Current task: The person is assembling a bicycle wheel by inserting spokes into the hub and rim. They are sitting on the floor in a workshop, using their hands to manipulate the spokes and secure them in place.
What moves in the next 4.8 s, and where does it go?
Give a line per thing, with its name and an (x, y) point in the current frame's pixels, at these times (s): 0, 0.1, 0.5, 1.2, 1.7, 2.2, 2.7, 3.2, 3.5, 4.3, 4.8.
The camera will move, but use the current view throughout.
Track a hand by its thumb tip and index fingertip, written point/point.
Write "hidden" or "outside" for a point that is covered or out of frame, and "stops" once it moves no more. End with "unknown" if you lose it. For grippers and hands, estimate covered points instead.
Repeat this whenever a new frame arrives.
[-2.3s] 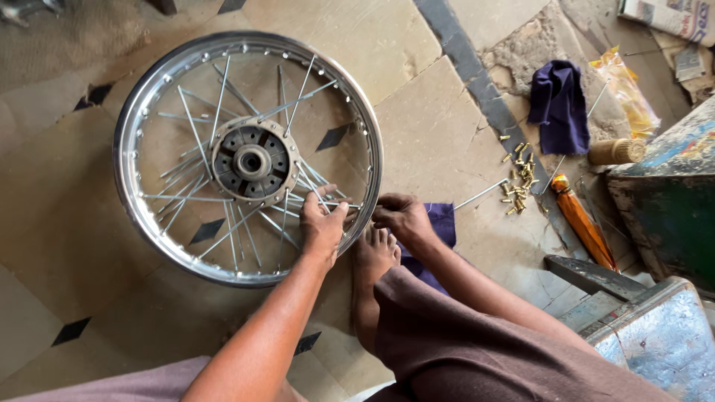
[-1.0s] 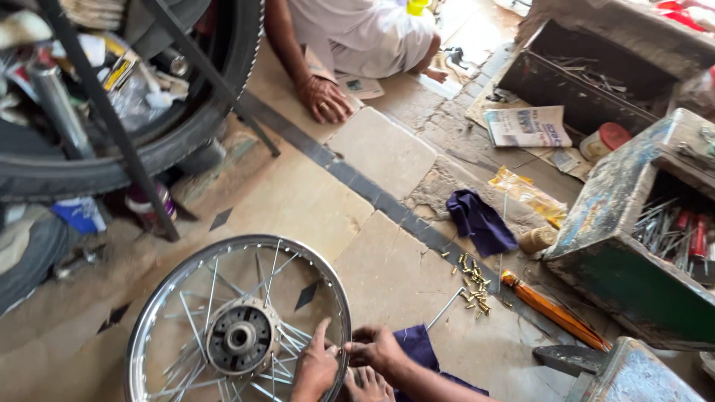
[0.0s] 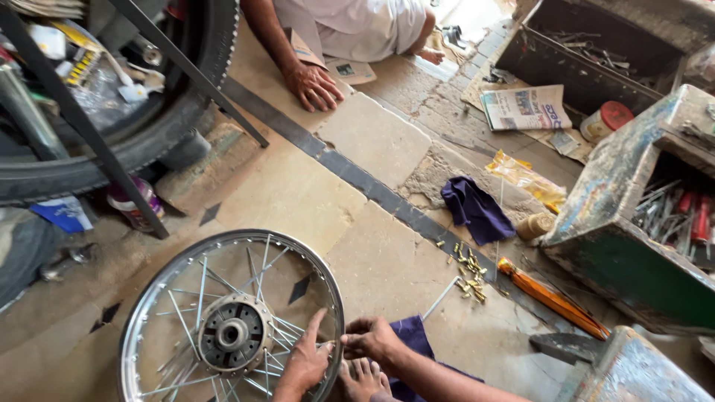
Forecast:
chrome spoked wheel with hub: (232, 334) (226, 338) (215, 345) (224, 336) (223, 337) (224, 341) (225, 341) (226, 331) (225, 338) (240, 335) (229, 344)
steel spoke: (292, 338) (284, 342) (276, 346) (284, 339) (284, 340) (285, 343) (285, 344) hidden hidden hidden hidden
left hand: (328, 343)/(319, 313) (324, 338)/(316, 314) (321, 345)/(317, 323) (328, 346)/(323, 324) (328, 349)/(319, 339) (327, 350)/(320, 344) (327, 349)/(322, 348) (333, 374)/(316, 353) (322, 391)/(318, 367) (304, 390)/(302, 382) outside
right hand: (343, 338)/(343, 335) (341, 338)/(343, 335) (335, 342)/(336, 338) (340, 338)/(340, 340) (339, 338)/(339, 340) (339, 339)/(339, 342) (338, 337)/(338, 341) (340, 326)/(344, 305) (340, 348)/(329, 331) (340, 381)/(334, 373) (344, 378)/(327, 369)

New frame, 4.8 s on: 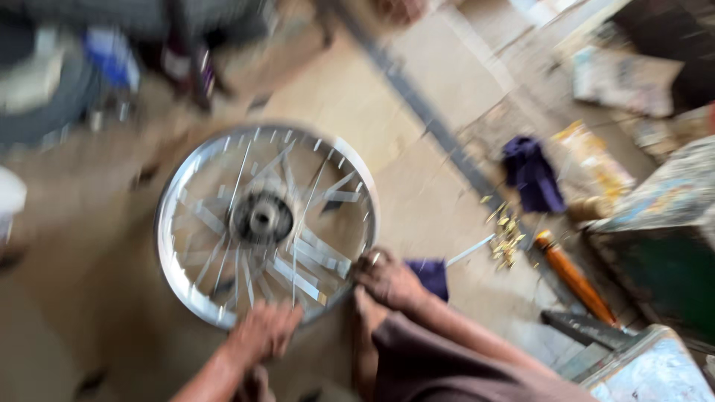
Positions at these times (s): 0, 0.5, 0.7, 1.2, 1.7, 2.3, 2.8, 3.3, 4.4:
steel spoke: hidden hidden hidden hidden (326, 248) (324, 243) (329, 253) (338, 246) (340, 244)
left hand: (285, 333)/(296, 314) (322, 288)/(313, 277) (330, 282)/(316, 262) (327, 232)/(307, 213) (341, 259)/(323, 249) (337, 260)/(335, 261) (336, 266)/(330, 261) (359, 268)/(356, 262) (352, 263)/(354, 265)
right hand: (367, 286)/(353, 273) (363, 301)/(351, 282) (391, 254)/(389, 233) (437, 206)/(445, 206) (505, 231)/(517, 229) (373, 303)/(374, 299) (372, 288)/(369, 284) (379, 271)/(378, 269) (385, 257)/(379, 256)

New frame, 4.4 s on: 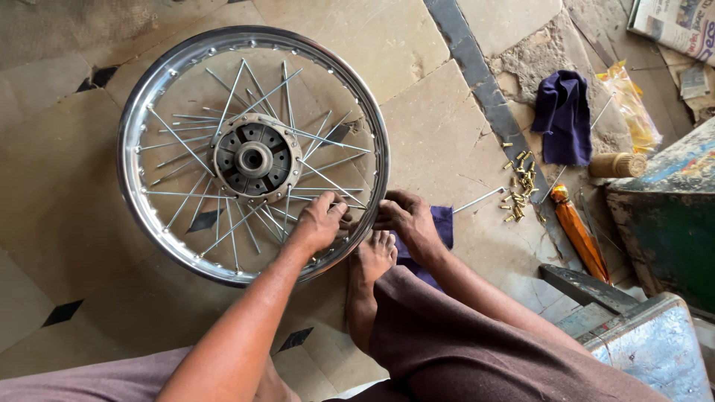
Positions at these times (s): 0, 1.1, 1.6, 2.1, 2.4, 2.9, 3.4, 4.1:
steel spoke: (332, 183) (345, 174) (339, 167) stops
left hand: (346, 205)/(346, 207) (364, 201)/(354, 190) (361, 200)/(356, 193) (356, 194)/(347, 189) (358, 201)/(351, 196) (358, 197)/(348, 185) (355, 198)/(346, 190) (357, 197)/(349, 194)
right hand: (385, 202)/(377, 200) (390, 195)/(381, 196) (362, 233)/(371, 223) (358, 236)/(368, 227) (360, 239)/(370, 232) (367, 238)/(377, 229) (371, 233)/(376, 234) (363, 231)/(376, 234)

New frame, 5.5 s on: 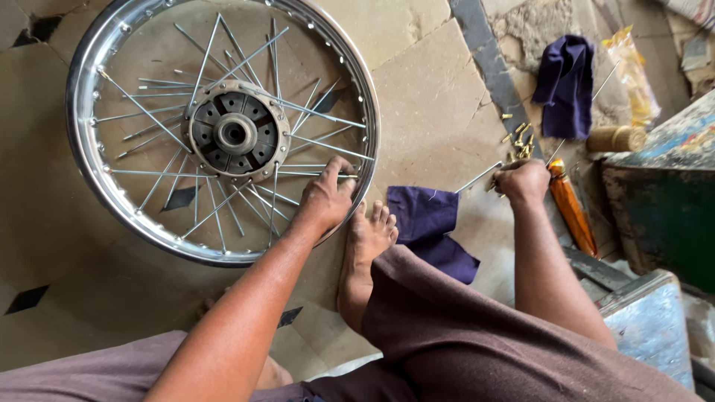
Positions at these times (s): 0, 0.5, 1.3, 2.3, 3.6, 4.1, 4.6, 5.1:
chrome spoked wheel with hub: (227, 131) (232, 122) (232, 128) (227, 119) (243, 129) (240, 129) (237, 142) (220, 143)
steel spoke: hidden hidden (305, 164) (307, 159) (307, 173) (308, 173) (289, 111) (289, 111)
left hand: (351, 179)/(343, 172) (349, 156)/(329, 170) (329, 195)/(324, 205) (331, 196)/(319, 186) (325, 207)/(314, 209) (327, 212)/(324, 194) (300, 230)/(293, 220) (275, 208)/(270, 199)
right hand: (498, 171)/(503, 170) (480, 163)/(485, 162) (343, 219)/(342, 216) (349, 195)/(344, 201) (350, 206)/(346, 219) (351, 203)/(347, 218) (352, 209)/(349, 224) (490, 159)/(512, 148)

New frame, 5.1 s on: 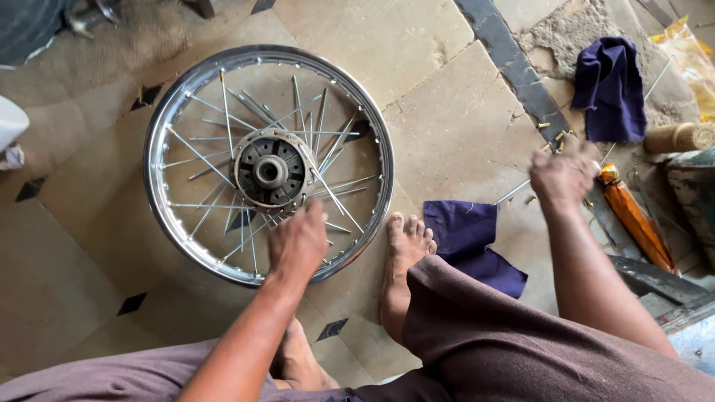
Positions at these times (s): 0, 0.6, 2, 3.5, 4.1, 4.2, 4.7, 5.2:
chrome spoked wheel with hub: (269, 168) (258, 168) (261, 167) (264, 169) (266, 176) (270, 179) (277, 180) (287, 168)
steel spoke: (337, 201) (329, 179) (331, 178) (335, 181) (339, 185) (344, 188) (370, 150) (370, 150)
left hand: (319, 220)/(314, 212) (332, 212)/(326, 206) (357, 208)/(355, 207) (368, 210)/(359, 199) (370, 224)/(361, 211) (372, 217)/(365, 207) (361, 205)/(346, 193) (346, 215)/(328, 202)
right hand: (537, 153)/(562, 138) (538, 155)/(533, 144) (387, 207)/(384, 194) (536, 165)/(542, 164) (518, 153)/(524, 155) (517, 155)/(522, 156) (511, 157)/(516, 158) (423, 211)/(420, 206)

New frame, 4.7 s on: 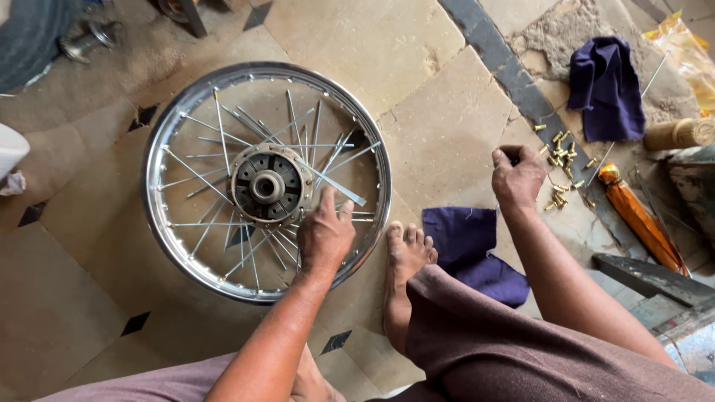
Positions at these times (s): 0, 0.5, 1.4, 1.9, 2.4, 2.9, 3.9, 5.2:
chrome spoked wheel with hub: (266, 183) (274, 172) (262, 173) (265, 174) (265, 165) (271, 164) (265, 184) (229, 149)
steel spoke: hidden (321, 199) (324, 204) (332, 207) (327, 188) (331, 185) (324, 211) (302, 155)
left hand: (350, 205)/(335, 193) (334, 215)/(316, 203) (351, 225)/(352, 239) (356, 224)/(352, 240) (355, 215)/(341, 211) (359, 208)/(350, 196) (352, 235)/(345, 238) (306, 183)/(280, 156)
right hand: (499, 151)/(504, 152) (414, 209)/(411, 204) (371, 246)/(370, 243) (378, 234)/(370, 234) (374, 220)/(370, 225) (374, 229)/(360, 219) (384, 200)/(385, 215) (546, 152)/(560, 148)

